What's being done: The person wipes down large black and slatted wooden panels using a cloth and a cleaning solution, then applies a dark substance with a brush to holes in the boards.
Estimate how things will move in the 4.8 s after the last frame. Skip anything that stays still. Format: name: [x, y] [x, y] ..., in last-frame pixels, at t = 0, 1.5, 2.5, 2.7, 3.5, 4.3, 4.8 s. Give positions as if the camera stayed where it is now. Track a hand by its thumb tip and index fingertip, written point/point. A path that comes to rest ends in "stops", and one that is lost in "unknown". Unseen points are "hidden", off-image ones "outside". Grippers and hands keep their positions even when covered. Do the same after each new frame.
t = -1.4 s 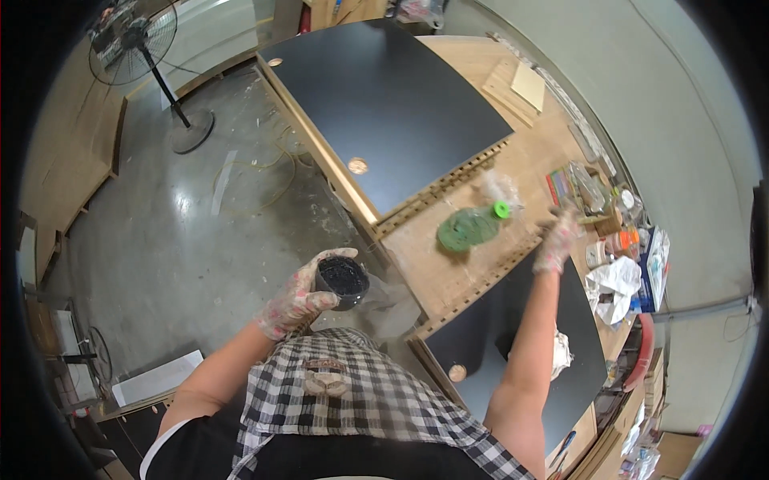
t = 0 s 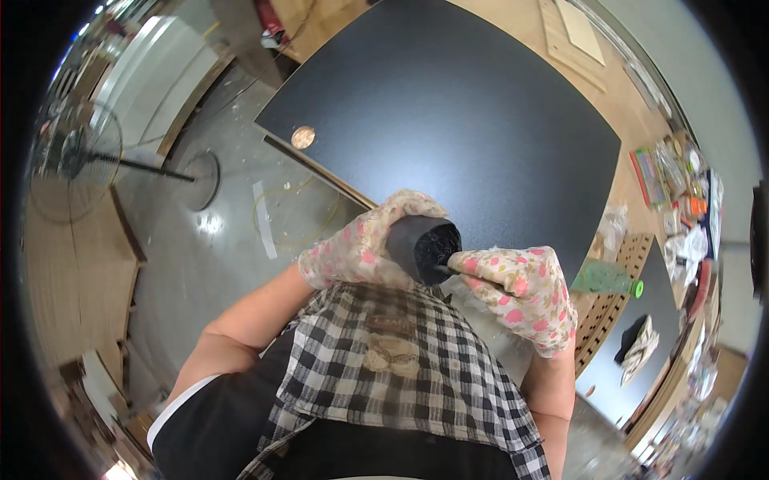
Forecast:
small cup of black filler: [423, 248] [462, 257] [482, 251] [483, 243] [476, 232] [486, 238] [485, 241]
narrow dark scraper blade: [446, 269] [472, 267] [508, 290] [530, 313] [522, 306] stops
left hand: [412, 287]/[434, 203] [443, 253]/[483, 228] [467, 247]/[499, 227] [469, 244]/[498, 211] [459, 242]/[487, 205] [449, 254]/[501, 206] [456, 243]/[501, 206]
right hand: [466, 274]/[460, 257] [480, 286]/[483, 275] [518, 304]/[521, 293] [536, 326]/[538, 312] [521, 330]/[527, 309] [525, 326]/[530, 306] [527, 328]/[532, 309]

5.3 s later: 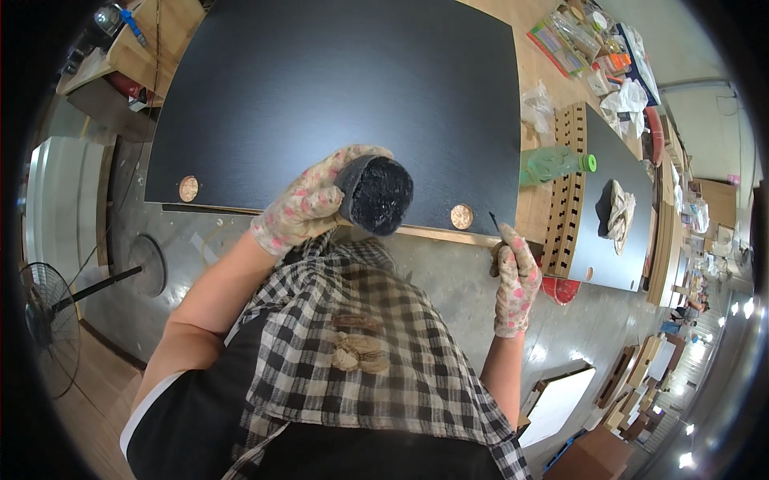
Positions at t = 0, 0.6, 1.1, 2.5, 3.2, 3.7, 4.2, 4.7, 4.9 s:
small cup of black filler: [375, 194] [346, 254] [319, 231] [320, 231] [323, 232] [319, 233] [324, 233] stops
narrow dark scraper blade: [495, 224] [394, 207] [367, 180] [372, 172] [372, 165] [374, 166] [373, 180] [388, 162] [399, 153]
left hand: [337, 202]/[384, 159] [316, 254]/[346, 215] [285, 246]/[322, 189] [279, 242]/[330, 195] [286, 244]/[330, 194] [285, 244]/[329, 189] [284, 246]/[339, 195] [293, 247]/[336, 191] [286, 246]/[333, 196]
right hand: [499, 249]/[497, 229] [413, 232]/[398, 208] [407, 203]/[377, 181] [419, 171]/[378, 165] [395, 160]/[378, 149] [397, 165]/[382, 155] [407, 190]/[376, 170] [405, 178]/[393, 155] [407, 169]/[404, 142]

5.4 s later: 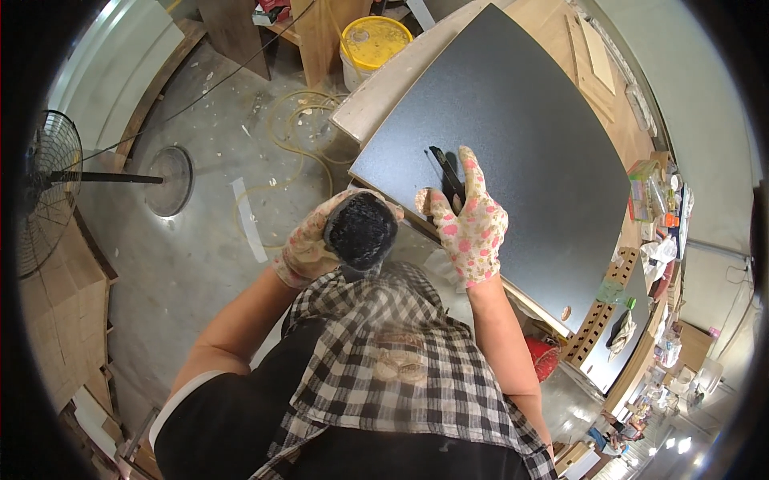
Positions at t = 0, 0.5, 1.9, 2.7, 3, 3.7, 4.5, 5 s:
small cup of black filler: [361, 230] [365, 216] [491, 318] [578, 206] [592, 173] [557, 163] [558, 165] [570, 173]
narrow dark scraper blade: [452, 168] [520, 197] [563, 341] [552, 181] [640, 183] [580, 162] [573, 162] [602, 163]
crumpled clear plastic bag: hidden hidden [618, 232] [578, 184] [628, 198] [568, 169] [561, 172] [572, 179]
left hand: [325, 215]/[378, 199] [338, 214]/[396, 188] [486, 364]/[514, 305] [583, 245]/[585, 187] [591, 197]/[592, 163] [562, 169]/[560, 161] [549, 177]/[546, 146] [558, 179]/[553, 151]
right hand: [437, 195]/[466, 153] [509, 215]/[506, 206] [558, 357]/[562, 344] [556, 192]/[556, 173] [631, 185]/[628, 177] [581, 171]/[583, 168] [573, 173]/[570, 170] [585, 173]/[593, 164]

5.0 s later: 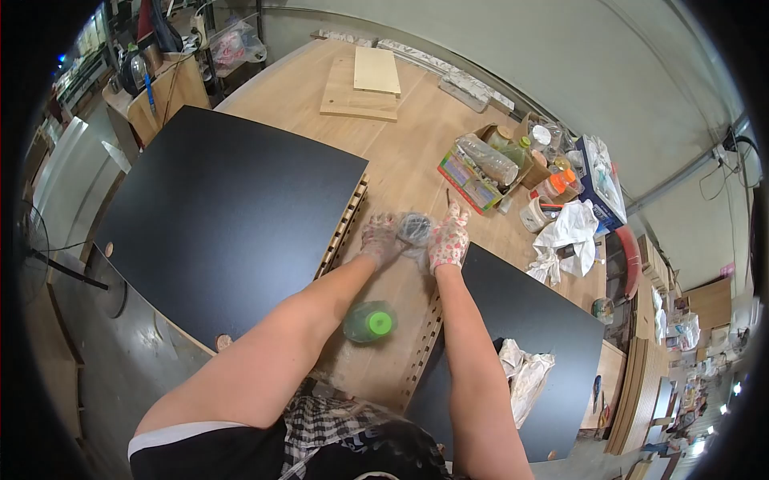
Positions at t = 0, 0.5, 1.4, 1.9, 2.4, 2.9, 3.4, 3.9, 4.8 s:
small cup of black filler: [415, 229] [397, 230] [407, 229] [405, 227] [405, 227] [417, 230] stops
narrow dark scraper blade: [449, 199] [406, 213] [420, 215] stops
crumpled clear plastic bag: [415, 235] [395, 234] [408, 235] [407, 235] [404, 232] [417, 242] stops
off-white wiping cloth: [526, 377] [526, 377] [526, 377] [526, 377] [526, 377] [526, 377] [526, 377] [578, 369] [555, 292]
left hand: [401, 243]/[388, 217] [395, 242]/[392, 215] [395, 222]/[389, 208] [393, 217]/[389, 212] [403, 219]/[397, 214] [405, 197]/[403, 196] [373, 323]/[384, 288] [338, 333]/[323, 300] [445, 366]/[444, 330]
right hand: [429, 221]/[437, 206] [399, 220]/[420, 209] [464, 387]/[464, 377] [429, 305]/[425, 294] [402, 246]/[415, 221] [446, 277]/[457, 249] [532, 370]/[558, 364] [565, 350]/[577, 344] [539, 284]/[548, 273]

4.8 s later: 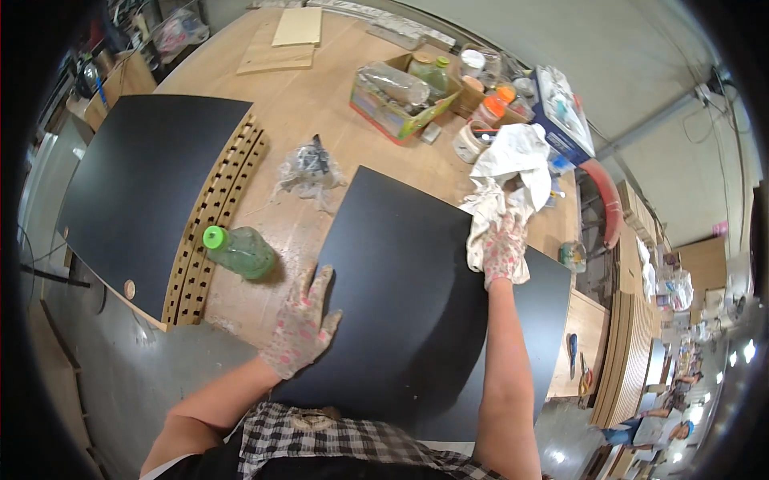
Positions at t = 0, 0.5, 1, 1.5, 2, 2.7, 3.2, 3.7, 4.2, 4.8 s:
off-white wiping cloth: [495, 232] [410, 199] [543, 322] [542, 291] [538, 309] [529, 301] [535, 303] [488, 306] [560, 399] [509, 373]
left hand: [336, 316]/[327, 270] [349, 333]/[344, 287] [346, 332]/[350, 289] [276, 310]/[274, 292] [420, 321]/[428, 305] [422, 329]/[434, 314] [425, 328]/[436, 315] [411, 292]/[417, 270] [386, 264]/[387, 244] [365, 256]/[365, 238]
right hand: [479, 224]/[491, 211] [391, 194]/[394, 171] [539, 303]/[547, 292] [540, 283]/[551, 268] [515, 293]/[517, 281] [511, 284]/[521, 286] [512, 289]/[525, 287] [468, 295]/[474, 279] [562, 379]/[567, 372] [495, 370]/[497, 343]

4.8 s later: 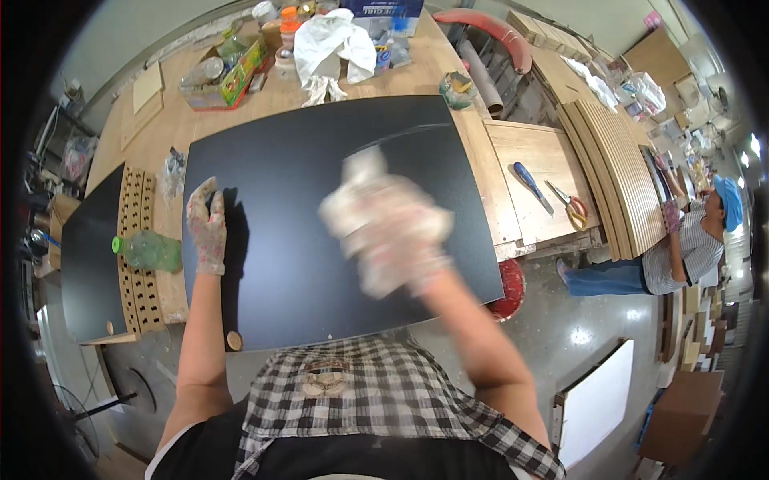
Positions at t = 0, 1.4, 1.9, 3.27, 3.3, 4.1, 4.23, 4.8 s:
off-white wiping cloth: [380, 222] [450, 115] [553, 312] [221, 242] [219, 227] [240, 182] [225, 287] [488, 359]
left hand: [220, 196]/[214, 183] [230, 199]/[219, 179] [267, 190]/[262, 168] [349, 320]/[379, 286] [342, 320]/[375, 285] [318, 446]/[361, 422] [303, 462]/[343, 443] [142, 309]/[144, 298]
right hand: [377, 230]/[372, 201] [446, 105]/[456, 95] [566, 286]/[571, 271] [216, 246]/[193, 233] [212, 235]/[191, 220] [229, 202]/[220, 184] [228, 305]/[200, 287] [489, 321]/[500, 306]

